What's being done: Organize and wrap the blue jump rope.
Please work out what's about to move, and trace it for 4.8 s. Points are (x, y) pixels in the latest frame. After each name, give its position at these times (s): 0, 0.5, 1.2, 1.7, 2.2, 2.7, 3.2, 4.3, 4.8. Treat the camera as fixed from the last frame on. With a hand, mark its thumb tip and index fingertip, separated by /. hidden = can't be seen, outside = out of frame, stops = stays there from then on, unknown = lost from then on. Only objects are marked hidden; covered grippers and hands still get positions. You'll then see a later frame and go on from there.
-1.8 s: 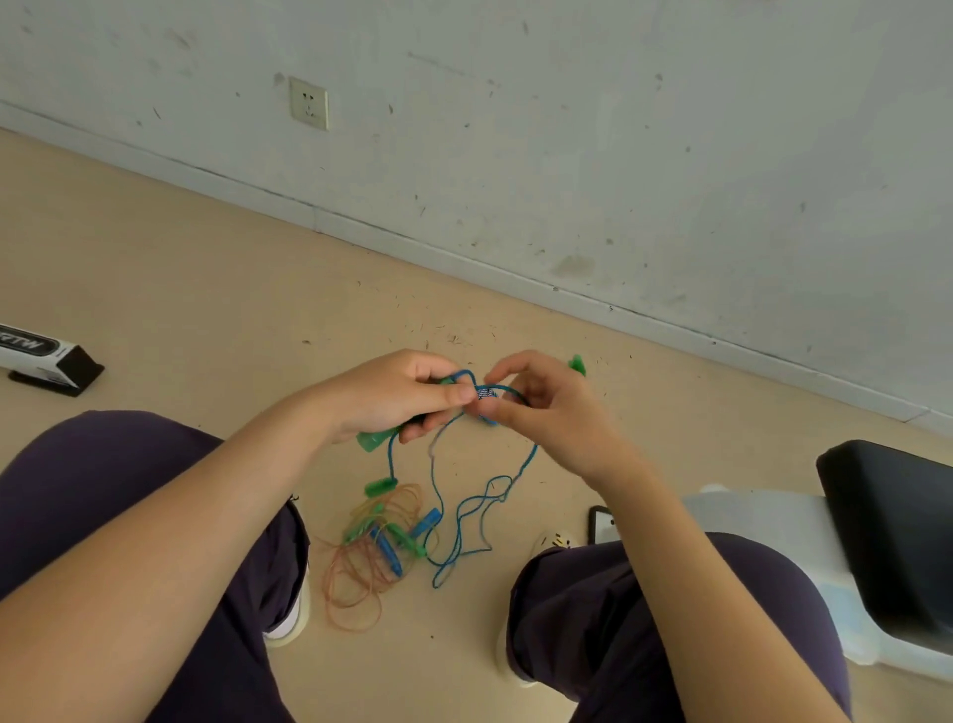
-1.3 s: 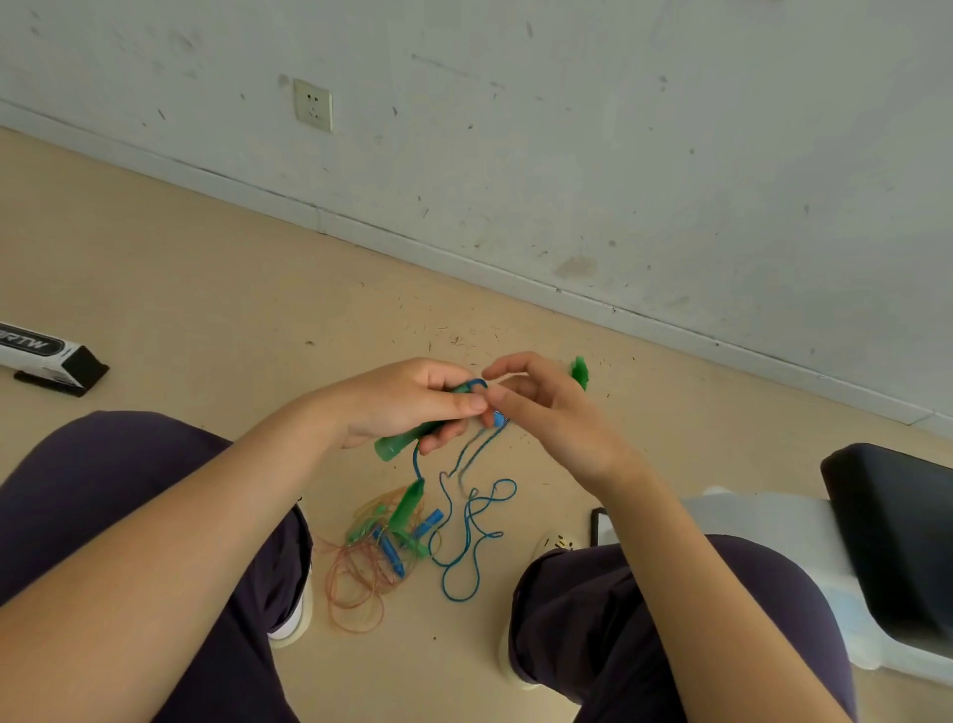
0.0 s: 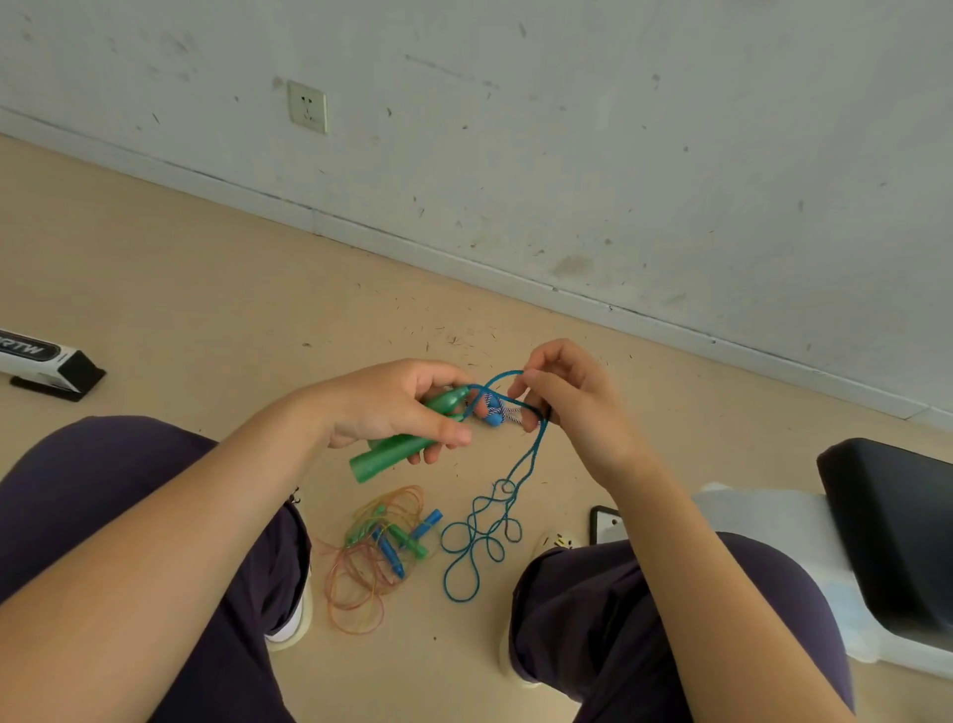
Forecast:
blue jump rope with green handles: (439, 417) (448, 422) (466, 403) (479, 399) (479, 403) (416, 287) (490, 434) (492, 386) (458, 333)
left hand: (468, 429)/(485, 411) (450, 456)/(453, 443) (463, 432)/(462, 424) (477, 419)/(471, 419) (484, 418)/(464, 440) (419, 303)/(420, 332) (497, 443)/(470, 465) (483, 390)/(491, 401) (445, 342)/(445, 337)
right hand: (523, 375)/(528, 372) (503, 397)/(505, 395) (511, 390)/(513, 394) (516, 376)/(513, 383) (517, 373)/(512, 379) (525, 373)/(532, 370) (480, 396)/(496, 391) (484, 402)/(492, 366) (478, 394)/(465, 410)

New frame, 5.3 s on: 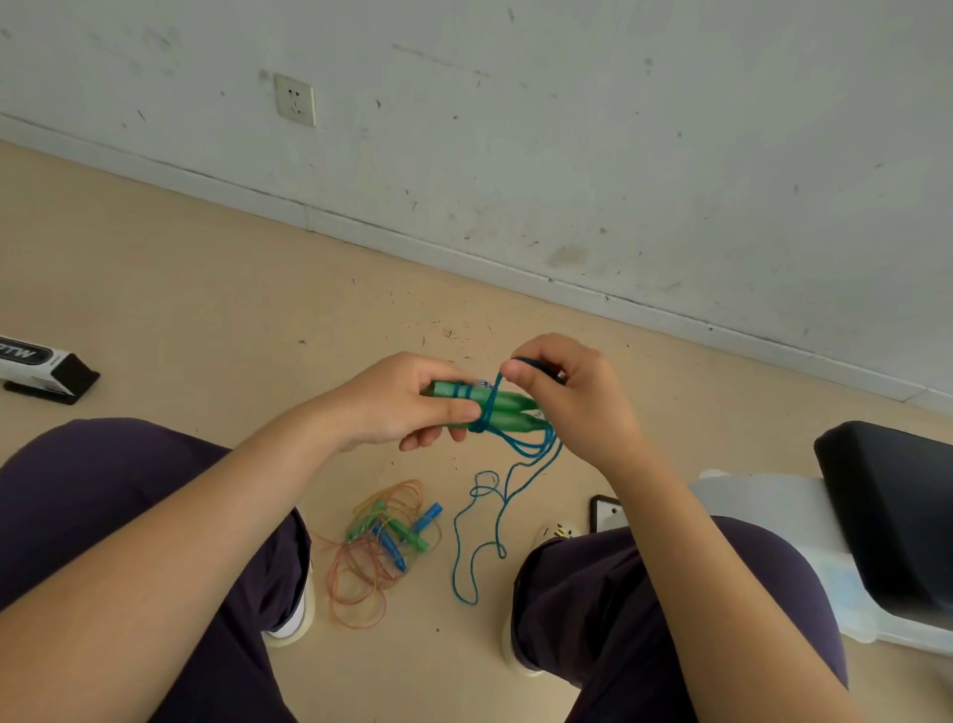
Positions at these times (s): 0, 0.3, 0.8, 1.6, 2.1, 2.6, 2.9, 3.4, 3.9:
blue jump rope with green handles: (491, 408) (492, 412) (490, 411) (479, 366) (470, 330) (455, 326) (455, 321) (456, 362) (472, 413)
left hand: (473, 405)/(485, 395) (486, 413)/(496, 411) (501, 402)/(492, 422) (472, 357)/(474, 360) (457, 343)/(463, 347) (447, 334)/(442, 332) (448, 334)/(444, 330) (452, 363)/(448, 351) (469, 415)/(479, 412)
right hand: (502, 365)/(505, 377) (491, 359)/(500, 378) (489, 351)/(493, 371) (493, 356)/(483, 364) (477, 372)/(475, 370) (479, 361)/(467, 393) (482, 368)/(489, 396) (473, 379)/(479, 400) (475, 379)/(492, 375)

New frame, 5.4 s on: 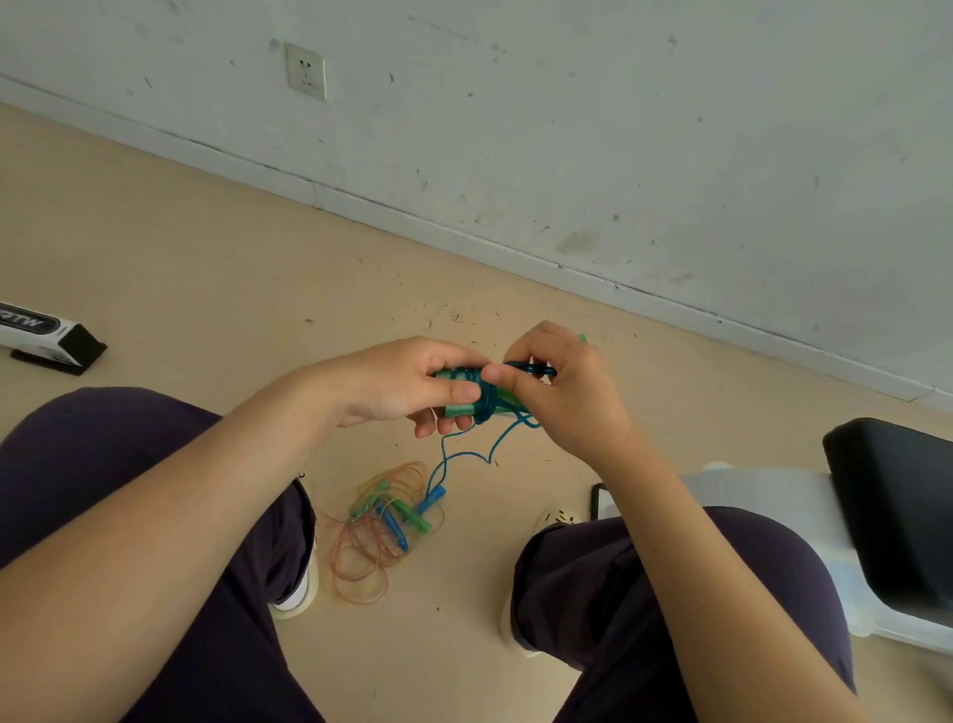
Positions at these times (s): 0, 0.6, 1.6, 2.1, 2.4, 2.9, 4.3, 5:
blue jump rope with green handles: (485, 392) (490, 409) (444, 312) (487, 390) (486, 394) (468, 321) (483, 373) (437, 289)
left hand: (476, 388)/(504, 380) (489, 427)/(497, 403) (450, 329)/(445, 298) (481, 400)/(507, 378) (496, 414)/(496, 381) (475, 353)/(484, 307) (495, 367)/(512, 337) (447, 309)/(441, 276)
right hand: (488, 369)/(509, 377) (475, 378)/(509, 371) (468, 384)/(460, 391) (494, 365)/(516, 374) (482, 373)/(524, 371) (486, 363)/(490, 352) (507, 331)/(503, 363) (485, 355)/(472, 373)

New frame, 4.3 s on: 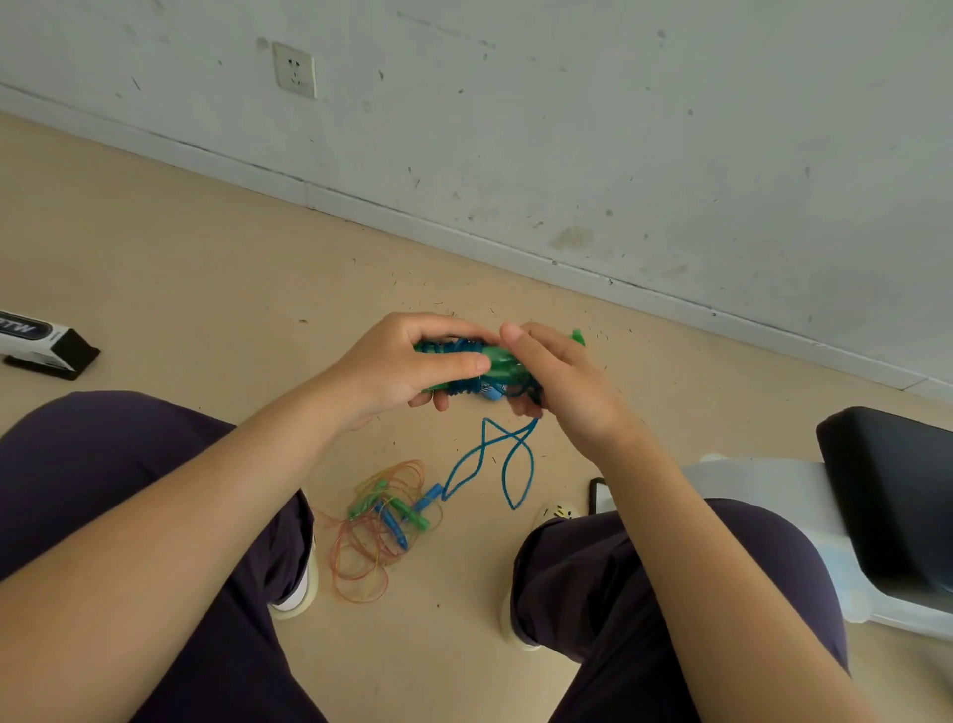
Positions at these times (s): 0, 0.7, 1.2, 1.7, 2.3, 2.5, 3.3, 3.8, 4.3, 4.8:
blue jump rope with green handles: (476, 370) (429, 286) (418, 284) (434, 299) (483, 403) (480, 402) (423, 285) (441, 288) (458, 377) (474, 405)
left hand: (488, 364)/(505, 333) (439, 306)/(433, 274) (427, 296)/(419, 266) (443, 315)/(439, 287) (481, 427)/(502, 397) (494, 413)/(502, 393) (436, 301)/(425, 267) (440, 296)/(440, 266) (468, 387)/(484, 348) (494, 402)/(505, 376)
right hand: (499, 327)/(496, 359) (479, 351)/(466, 370) (470, 355)/(453, 368) (465, 363)/(469, 385) (475, 376)/(506, 374) (473, 375)/(527, 365) (479, 370)/(474, 405) (482, 366)/(471, 388) (490, 368)/(493, 380) (477, 364)/(513, 360)

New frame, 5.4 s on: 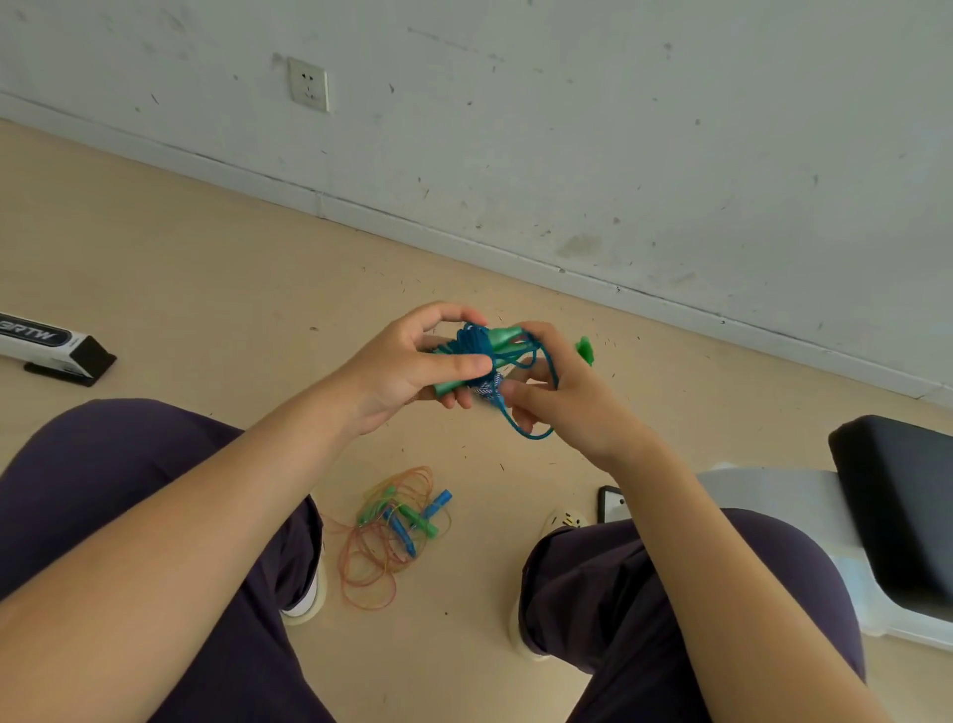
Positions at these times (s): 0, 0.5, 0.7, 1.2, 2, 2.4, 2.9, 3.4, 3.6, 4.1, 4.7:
blue jump rope with green handles: (479, 352) (424, 311) (418, 318) (456, 349) (470, 346) (468, 342) (459, 343) (479, 359) (473, 355) (477, 363) (470, 371)
left hand: (488, 363)/(487, 327) (441, 315)/(427, 287) (438, 319)/(418, 295) (477, 355)/(455, 328) (484, 356)/(481, 325) (480, 344)/(483, 321) (478, 342)/(476, 321) (498, 361)/(502, 337) (492, 352)/(492, 331) (496, 366)/(494, 335) (495, 378)/(499, 345)
right hand: (501, 390)/(503, 342) (511, 371)/(515, 373) (486, 388)/(500, 386) (523, 344)/(520, 333) (521, 346)/(531, 334) (516, 346)/(526, 337) (518, 342)/(524, 335) (517, 337)/(525, 334) (519, 339)/(513, 329) (520, 341)/(539, 323) (507, 360)/(511, 351)

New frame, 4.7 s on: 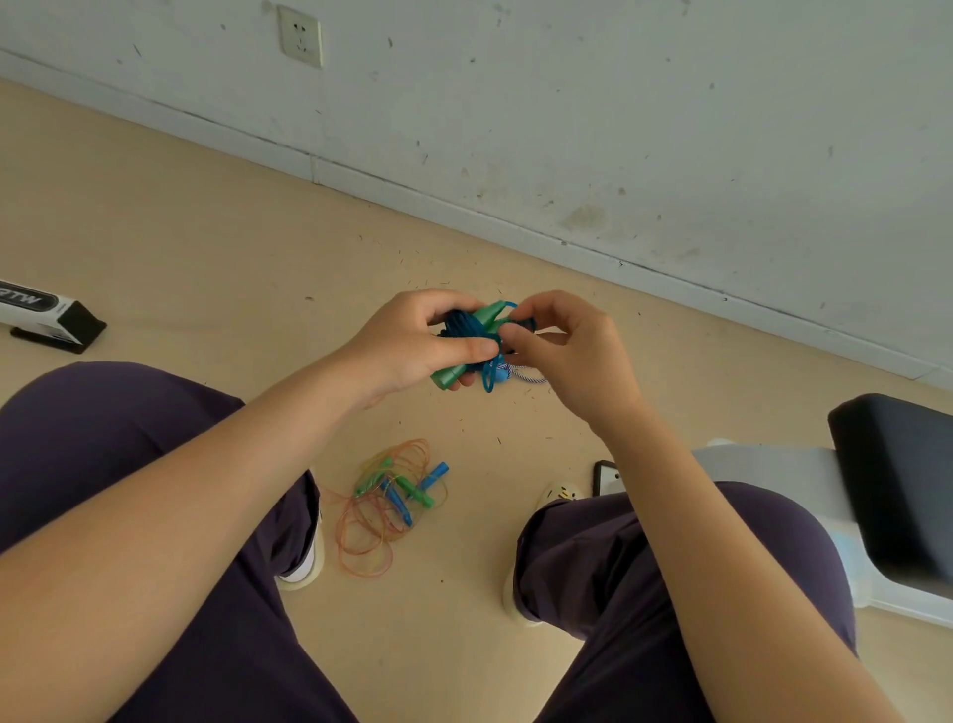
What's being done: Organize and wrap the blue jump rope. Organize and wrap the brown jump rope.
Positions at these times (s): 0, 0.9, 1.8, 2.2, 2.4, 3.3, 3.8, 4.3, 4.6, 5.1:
blue jump rope with green handles: (471, 340) (452, 369) (453, 412) (438, 411) (428, 395) (445, 358) stops
tangled brown jump ropes with green and blue handles: (386, 501) (386, 501) (386, 501) (386, 501) (386, 501) (386, 501) (386, 501) (403, 497) (435, 454) (477, 397)
left hand: (497, 348)/(502, 314) (468, 386)/(481, 350) (500, 398)/(497, 385) (505, 379)/(491, 388) (491, 374)/(485, 376) (459, 347)/(449, 340) (431, 409)/(414, 393) (413, 477)/(396, 468) (435, 435)/(429, 437) (465, 394)/(465, 379)
right hand: (509, 330)/(514, 320) (520, 332)/(535, 323) (503, 328)/(502, 345) (512, 314)/(509, 336) (520, 312)/(518, 326) (495, 349)/(494, 353) (473, 390)/(486, 392) (421, 476)/(427, 489) (453, 443)/(456, 446) (530, 371)/(536, 351)

